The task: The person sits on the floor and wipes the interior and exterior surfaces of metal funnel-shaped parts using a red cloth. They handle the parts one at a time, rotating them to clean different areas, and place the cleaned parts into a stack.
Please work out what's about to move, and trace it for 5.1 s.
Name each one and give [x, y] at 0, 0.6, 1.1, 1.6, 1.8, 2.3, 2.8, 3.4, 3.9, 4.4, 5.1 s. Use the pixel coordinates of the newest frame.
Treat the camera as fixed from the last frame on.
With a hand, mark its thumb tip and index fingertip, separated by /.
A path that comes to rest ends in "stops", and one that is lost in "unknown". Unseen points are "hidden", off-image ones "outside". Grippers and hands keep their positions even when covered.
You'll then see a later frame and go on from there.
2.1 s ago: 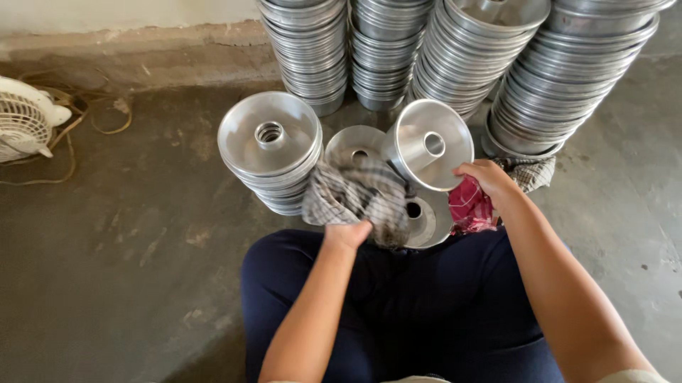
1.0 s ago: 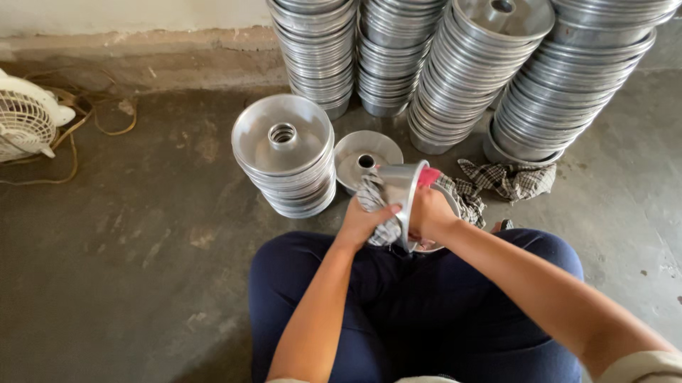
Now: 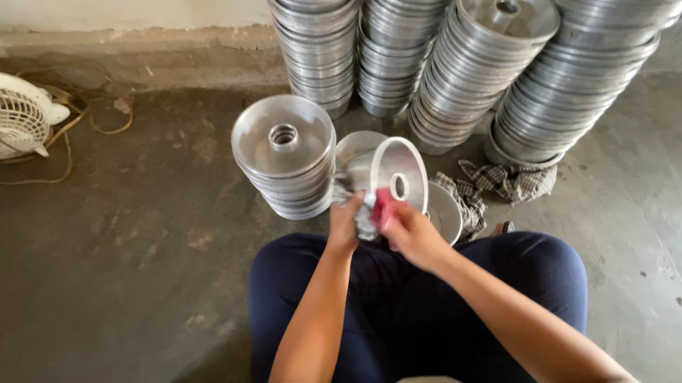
aluminium tube cake pan: [392, 185] [397, 185] [405, 188] [415, 189] [399, 206] [399, 204] [392, 197] [390, 200] [397, 215] [379, 188] [580, 169]
red checked cloth: [383, 210] [401, 263] [404, 263] [410, 248] [391, 235] [391, 238] [393, 249] [397, 242] [424, 202] [426, 226] [560, 237]
grey and white plaid cloth: [357, 210] [371, 216] [379, 217] [384, 219] [355, 209] [355, 208] [355, 213] [353, 211] [366, 214] [336, 210] [497, 194]
left hand: [370, 196]/[360, 185] [381, 205]/[379, 186] [379, 202]/[379, 193] [389, 206]/[393, 199] [367, 199]/[370, 193] [364, 196]/[366, 185] [362, 200]/[357, 182] [366, 200]/[357, 178] [388, 214]/[377, 181] [340, 193]/[341, 183] [511, 178]/[497, 182]
right hand: [391, 215]/[387, 208] [390, 216]/[392, 208] [391, 207]/[393, 213] [398, 191]/[392, 188] [366, 251]/[370, 222] [368, 247]/[372, 220] [387, 241]/[385, 234] [386, 223]/[381, 231] [391, 204]/[388, 194] [440, 186]/[430, 189] [604, 203]/[615, 200]

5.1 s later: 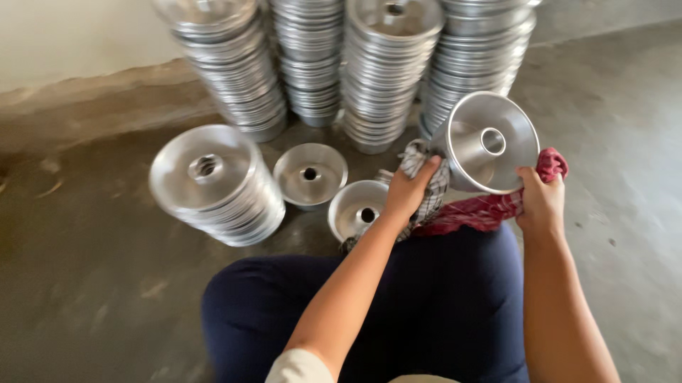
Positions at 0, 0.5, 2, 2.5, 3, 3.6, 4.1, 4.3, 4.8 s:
aluminium tube cake pan: [488, 143] [505, 195] [498, 207] stops
aluminium tube cake pan: [205, 168] [205, 168] [205, 168] [197, 167] [195, 161] [317, 143] [346, 170] [342, 172] [350, 164]
red checked cloth: [490, 206] [498, 229] [277, 183] [287, 176] [284, 178] [378, 154] [413, 164] [408, 164] [416, 162]
grey and white plaid cloth: [425, 179] hidden [189, 225] [161, 219] [186, 218] [254, 219] [286, 213] [280, 229] [283, 222]
left hand: [432, 162]/[426, 166] [471, 208]/[454, 204] [158, 192]/[151, 192] [156, 176]/[145, 182] [160, 172]/[150, 168] [216, 182]/[239, 173] [257, 190]/[283, 186] [250, 199]/[274, 213] [249, 210]/[280, 192]
right hand: [519, 168]/[528, 164] [509, 217]/[511, 230] [223, 152]/[243, 129] [250, 150]/[260, 138] [247, 150]/[253, 129] [364, 136]/[374, 118] [384, 183]/[388, 175] [381, 187]/[385, 180] [386, 182]/[392, 173]

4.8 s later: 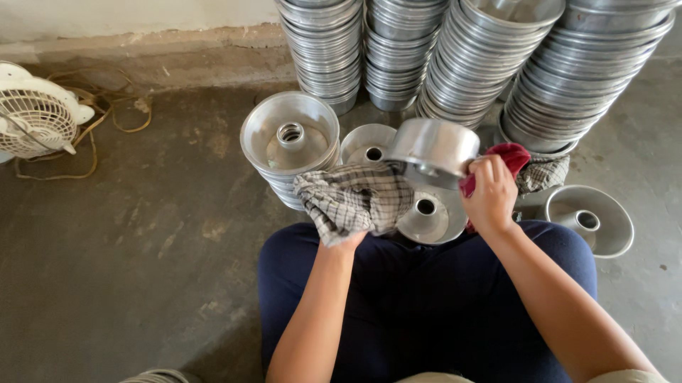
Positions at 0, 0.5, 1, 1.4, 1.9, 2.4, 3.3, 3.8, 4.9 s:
aluminium tube cake pan: [433, 153] [418, 174] [420, 185] [413, 195] [400, 202] [422, 213] [402, 190] [404, 195] [405, 185]
red checked cloth: [503, 163] [466, 209] [458, 134] [420, 207] [422, 236] [434, 267] [404, 229] [395, 232] [429, 174]
grey and white plaid cloth: [352, 199] [370, 213] [372, 216] [370, 221] [373, 221] [375, 222] [369, 225] [363, 229] [396, 227]
left hand: [322, 181]/[354, 169] [348, 180]/[375, 172] [366, 188]/[380, 181] [378, 205]/[383, 191] [381, 212]/[379, 185] [392, 203]/[379, 176] [377, 211]/[358, 171] [370, 200]/[361, 172] [393, 210]/[372, 172]
right hand: [464, 179]/[474, 170] [455, 181]/[464, 168] [496, 125]/[508, 99] [397, 210]/[392, 199] [400, 200]/[392, 189] [429, 186]/[419, 189] [417, 201]/[403, 209] [386, 242]/[385, 226] [404, 177]/[401, 178]

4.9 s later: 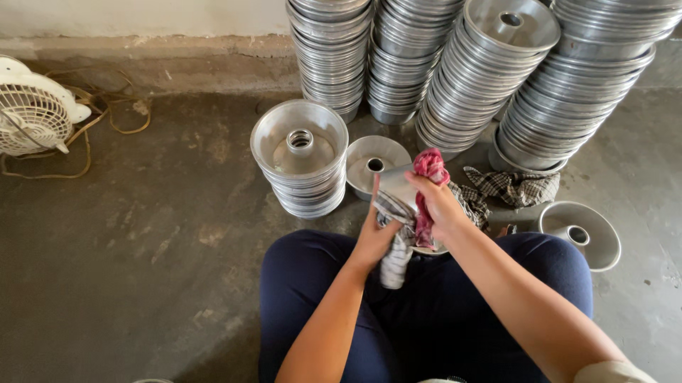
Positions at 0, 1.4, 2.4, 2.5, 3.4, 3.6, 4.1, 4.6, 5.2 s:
aluminium tube cake pan: [405, 196] [402, 199] [408, 205] [414, 212] [405, 190] [404, 189] [392, 191] [389, 193] [408, 209]
red checked cloth: [428, 186] [419, 198] [422, 198] [394, 241] [464, 195] [425, 215] [411, 195] [411, 213] [462, 196]
grey and white plaid cloth: [394, 236] [385, 235] [396, 240] [369, 240] [368, 240] [366, 240] [373, 240] [378, 235] [385, 243]
left hand: [392, 219]/[373, 182] [385, 210]/[385, 193] [396, 220]/[376, 180] [375, 204]/[372, 177] [355, 196]/[376, 188] [355, 199]/[375, 190] [370, 206]/[373, 208] [364, 205]/[373, 206] [383, 213]/[388, 209]
right hand: [404, 188]/[401, 188] [392, 208]/[392, 205] [399, 205]/[398, 205] [385, 242]/[388, 234] [438, 201]/[471, 178] [397, 233]/[411, 195] [403, 204]/[407, 189] [402, 216]/[410, 200] [442, 187]/[431, 181]

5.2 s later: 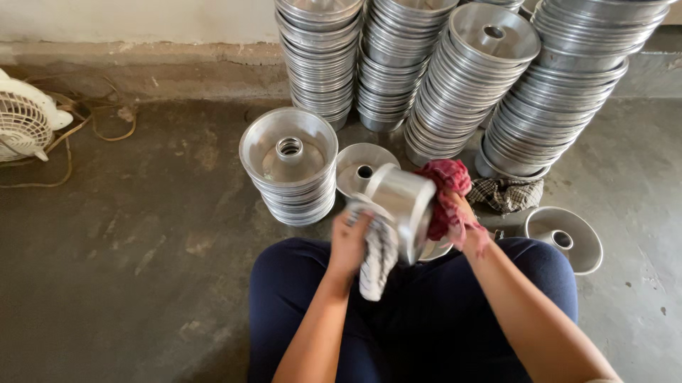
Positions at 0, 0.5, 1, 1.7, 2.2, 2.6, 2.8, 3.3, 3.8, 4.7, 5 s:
aluminium tube cake pan: [397, 211] [387, 195] [421, 195] [593, 235] [558, 230] stops
aluminium tube cake pan: [289, 148] [289, 148] [289, 148] [289, 148] [289, 148] [289, 148] [289, 148] [289, 148] [276, 148] stops
red checked cloth: [450, 197] [425, 215] [465, 220] [596, 276] [598, 257] [457, 164] [392, 154] [333, 149] [330, 149] [327, 161] [330, 167]
grey and white plaid cloth: [375, 246] [385, 245] [393, 231] [411, 233] [402, 231] [335, 218] [295, 214] [290, 210] [299, 213] [308, 215] [308, 212]
left hand: [373, 215]/[377, 212] [397, 222]/[405, 220] [377, 208]/[379, 206] [388, 205]/[402, 206] [376, 203]/[388, 204] [301, 202]/[307, 196] [262, 203]/[262, 194] [264, 195]/[251, 183] [269, 196]/[257, 184] [299, 192]/[253, 184] [308, 194]/[245, 184]
right hand: [430, 189]/[419, 183] [413, 207]/[416, 186] [460, 204]/[465, 195] [603, 257]/[614, 259] [599, 237]/[617, 245] [451, 147]/[462, 130] [382, 139]/[394, 123] [325, 140]/[337, 126] [323, 145]/[330, 131] [317, 150]/[334, 145] [317, 151]/[320, 151]

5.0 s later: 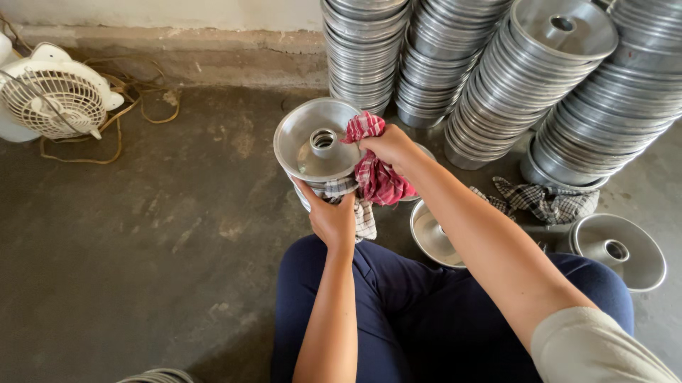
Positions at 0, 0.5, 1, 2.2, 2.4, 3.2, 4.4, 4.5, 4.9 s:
aluminium tube cake pan: [322, 140] [324, 134] [441, 149] [452, 175] [471, 166] [434, 197] [456, 222] [460, 216] [436, 196]
red checked cloth: [374, 162] [380, 156] [490, 166] [496, 210] [494, 198] [534, 190] [477, 251] [502, 247] [437, 252]
grey and white plaid cloth: [350, 207] [351, 209] [388, 228] [392, 215] [393, 208] [393, 234] [409, 223] [434, 240] [409, 217]
left hand: [352, 189]/[289, 175] [350, 188]/[288, 174] [368, 197]/[370, 180] [365, 184]/[385, 176] [374, 186]/[391, 173] [393, 195]/[408, 191] [427, 226]/[408, 181] [444, 242]/[417, 179] [426, 220]/[405, 178]
right hand: [362, 145]/[364, 145] [367, 141]/[368, 125] [486, 161]/[490, 143] [484, 208]/[480, 187] [499, 197]/[501, 178] [511, 172]/[522, 169] [449, 201]/[433, 202] [450, 199]/[435, 199] [454, 200]/[437, 215]

